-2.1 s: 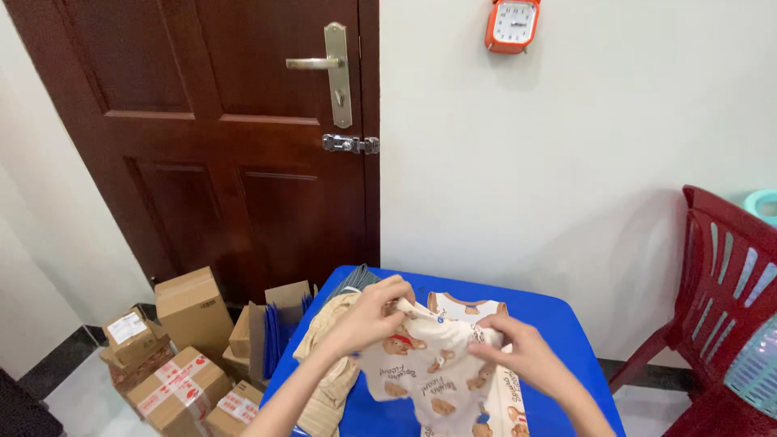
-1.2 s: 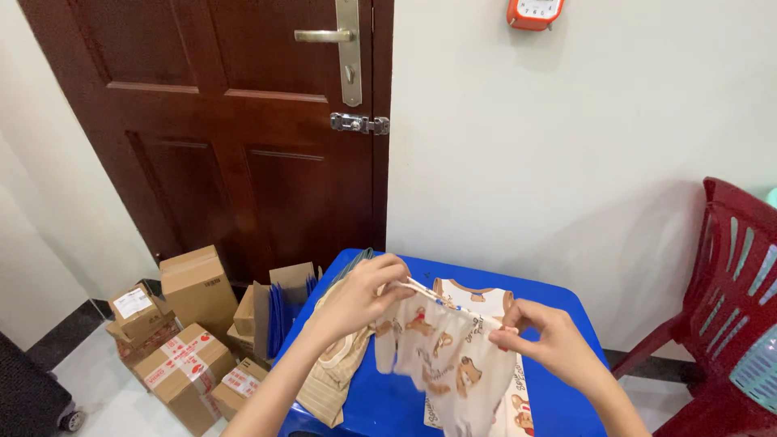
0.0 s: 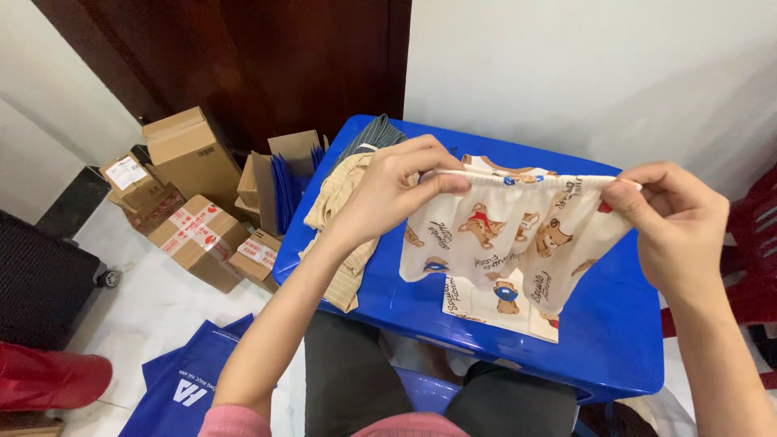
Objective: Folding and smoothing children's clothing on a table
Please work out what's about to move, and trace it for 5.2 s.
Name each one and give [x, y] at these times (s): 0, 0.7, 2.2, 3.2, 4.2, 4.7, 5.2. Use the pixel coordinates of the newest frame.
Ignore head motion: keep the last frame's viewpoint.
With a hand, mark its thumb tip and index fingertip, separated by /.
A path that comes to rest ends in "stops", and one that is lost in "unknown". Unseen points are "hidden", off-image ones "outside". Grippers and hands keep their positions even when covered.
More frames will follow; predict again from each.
cream bear-print shorts: [510, 233] [487, 235] [476, 270] [553, 305] [553, 311] [568, 320] [549, 319]
left hand: [465, 181]/[464, 182] [461, 173]/[476, 158] [421, 195]/[441, 181] [534, 242]/[525, 240] [530, 267]/[545, 263] [567, 298]/[565, 265] [556, 285]/[562, 263]
right hand: [611, 183]/[613, 189] [583, 197]/[579, 187] [551, 248]/[544, 229] [604, 249]/[601, 235] [565, 271]/[575, 248] [592, 300]/[605, 278] [614, 343]/[636, 316]

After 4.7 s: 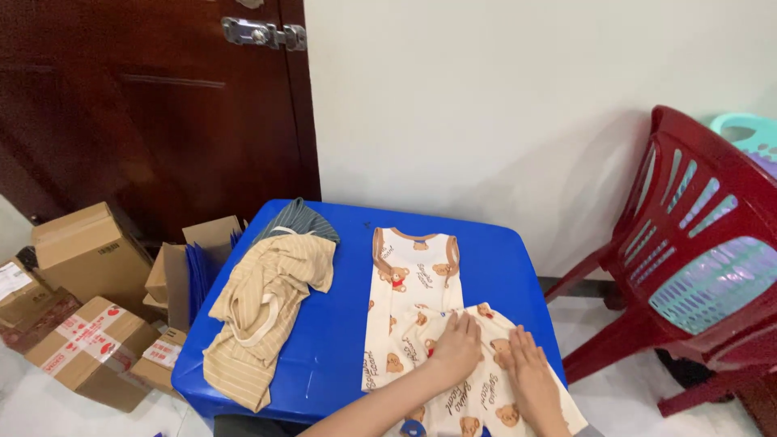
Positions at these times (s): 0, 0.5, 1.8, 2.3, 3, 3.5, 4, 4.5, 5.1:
cream bear-print shorts: [488, 376] [473, 378] [466, 377] [466, 377] [467, 376] [497, 370] [512, 385] stops
left hand: [484, 354]/[477, 322] [473, 343]/[476, 320] [401, 301]/[401, 297] [403, 310]/[395, 305] [412, 313]/[416, 310] [451, 292]/[453, 294] [513, 296]/[502, 304] [510, 312]/[495, 304] [497, 326]/[487, 309]
right hand: [503, 353]/[512, 329] [527, 394]/[540, 362] outside outside outside outside/[499, 433] outside/[585, 436] [582, 418]/[583, 426] [565, 410]/[572, 413]

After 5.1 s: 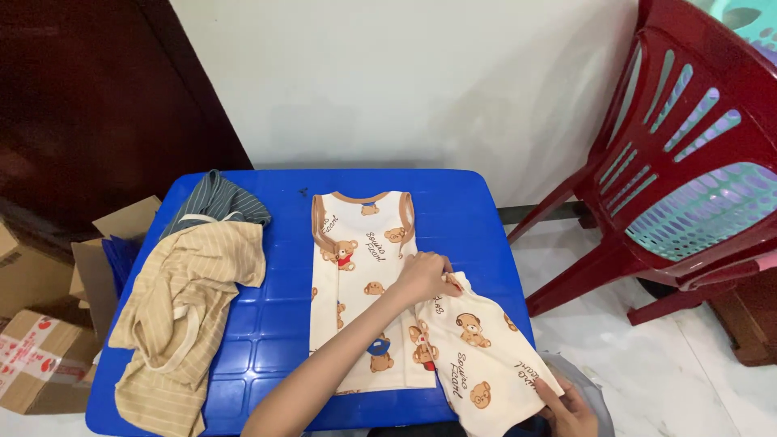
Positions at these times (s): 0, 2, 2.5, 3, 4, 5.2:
cream bear-print shorts: [480, 352] [480, 341] [476, 343] [477, 342] [466, 332] [463, 327]
left hand: [460, 295]/[449, 275] [478, 365]/[495, 339] [474, 406]/[486, 380] [499, 421]/[499, 406] [431, 333]/[426, 306] [416, 319]/[413, 318]

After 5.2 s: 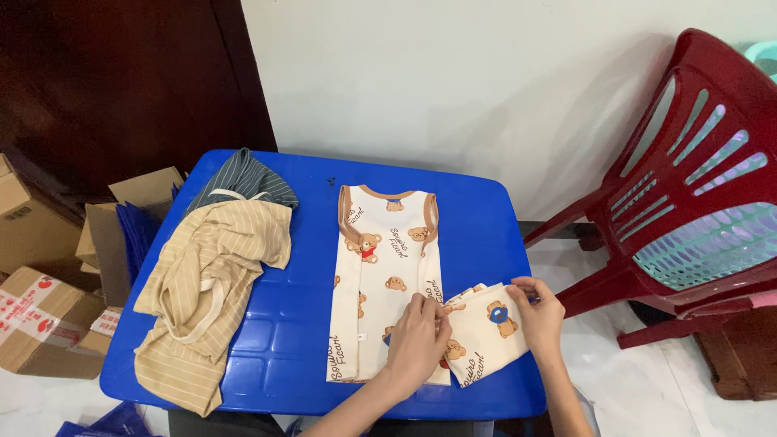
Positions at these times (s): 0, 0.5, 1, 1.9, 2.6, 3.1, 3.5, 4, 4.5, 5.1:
cream bear-print shorts: [486, 331] [485, 332] [486, 331] [479, 321] [481, 327] [485, 328] [483, 330] [483, 329] [484, 323] [508, 349]
left hand: [442, 318]/[439, 317] [445, 317]/[448, 312] [448, 323]/[460, 314] [473, 355]/[481, 332] [472, 355]/[467, 320] [475, 354]/[467, 320] [438, 335]/[463, 318] [458, 315]/[461, 290] [493, 384]/[489, 340] [514, 321]/[521, 316]
right hand: [510, 287]/[512, 284] [499, 290]/[504, 274] [493, 299]/[500, 295] [486, 331]/[480, 325] [515, 304]/[509, 294] [521, 289]/[517, 279] [520, 306]/[512, 298] [478, 373]/[471, 361] [485, 368]/[481, 353] [531, 360]/[528, 337]

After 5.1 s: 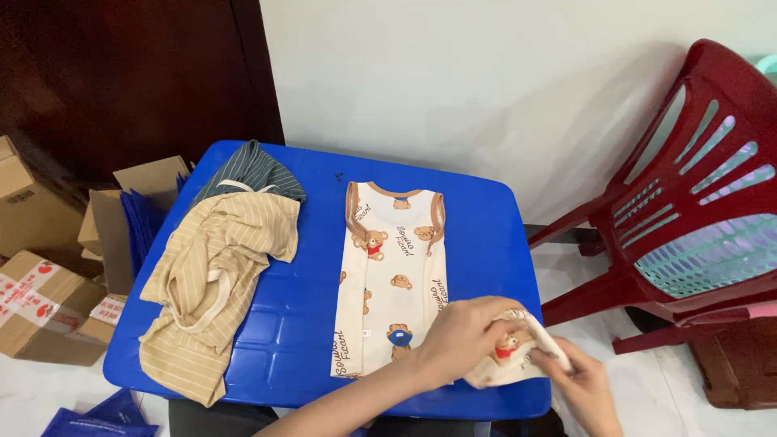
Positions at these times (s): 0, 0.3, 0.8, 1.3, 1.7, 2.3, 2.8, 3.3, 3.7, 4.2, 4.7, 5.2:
cream bear-print shorts: [510, 348] [514, 365] [496, 355] [496, 352] [501, 358] [518, 358] [529, 375] [448, 320] [394, 228] [394, 222] stops
left hand: [518, 321]/[525, 316] [483, 334]/[484, 312] [485, 353]/[492, 342] [501, 385]/[505, 373] [459, 327]/[470, 318] [514, 340]/[514, 325] [511, 374]/[496, 303] [429, 308]/[431, 301] [376, 216]/[357, 198] [369, 211]/[360, 188] [389, 229]/[386, 229] [386, 251]/[390, 228]
right hand: [531, 361]/[529, 337] [540, 336]/[536, 324] [506, 338]/[498, 322] [527, 355]/[515, 342] [539, 354]/[532, 344] [471, 372]/[521, 333] [544, 417]/[574, 378] [495, 300]/[486, 288] [416, 227]/[420, 212] [412, 218]/[429, 196] [403, 227]/[400, 211] [397, 237]/[397, 223]

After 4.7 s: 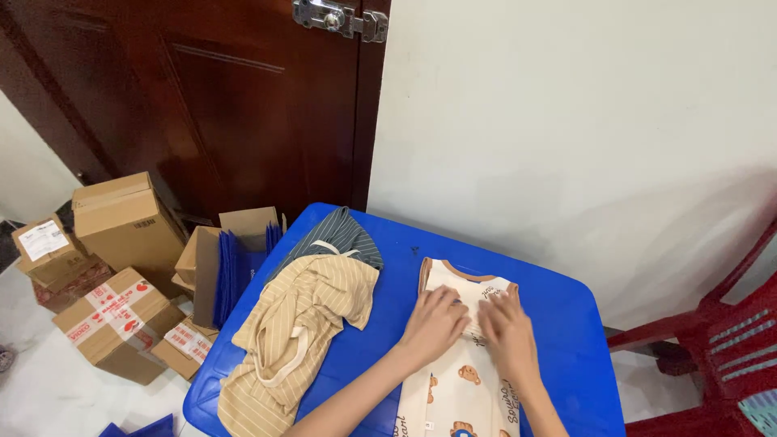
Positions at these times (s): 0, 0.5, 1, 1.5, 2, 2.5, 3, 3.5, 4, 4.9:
cream bear-print sleeveless top: [461, 362] [461, 362] [461, 362] [461, 362] [464, 370] [475, 317] [467, 315] stops
left hand: [468, 317]/[463, 315] [458, 336]/[466, 313] [407, 392]/[420, 377] outside outside [447, 260]/[453, 256] [431, 265]/[434, 252] [462, 294]/[469, 281] [467, 303]/[461, 277] [465, 310]/[465, 285]
right hand: [481, 316]/[479, 299] [472, 325]/[472, 309] [513, 406]/[505, 384] outside outside [538, 282]/[527, 274] [509, 284]/[517, 268] [492, 292]/[493, 277] [473, 296]/[485, 280] [478, 303]/[482, 286]

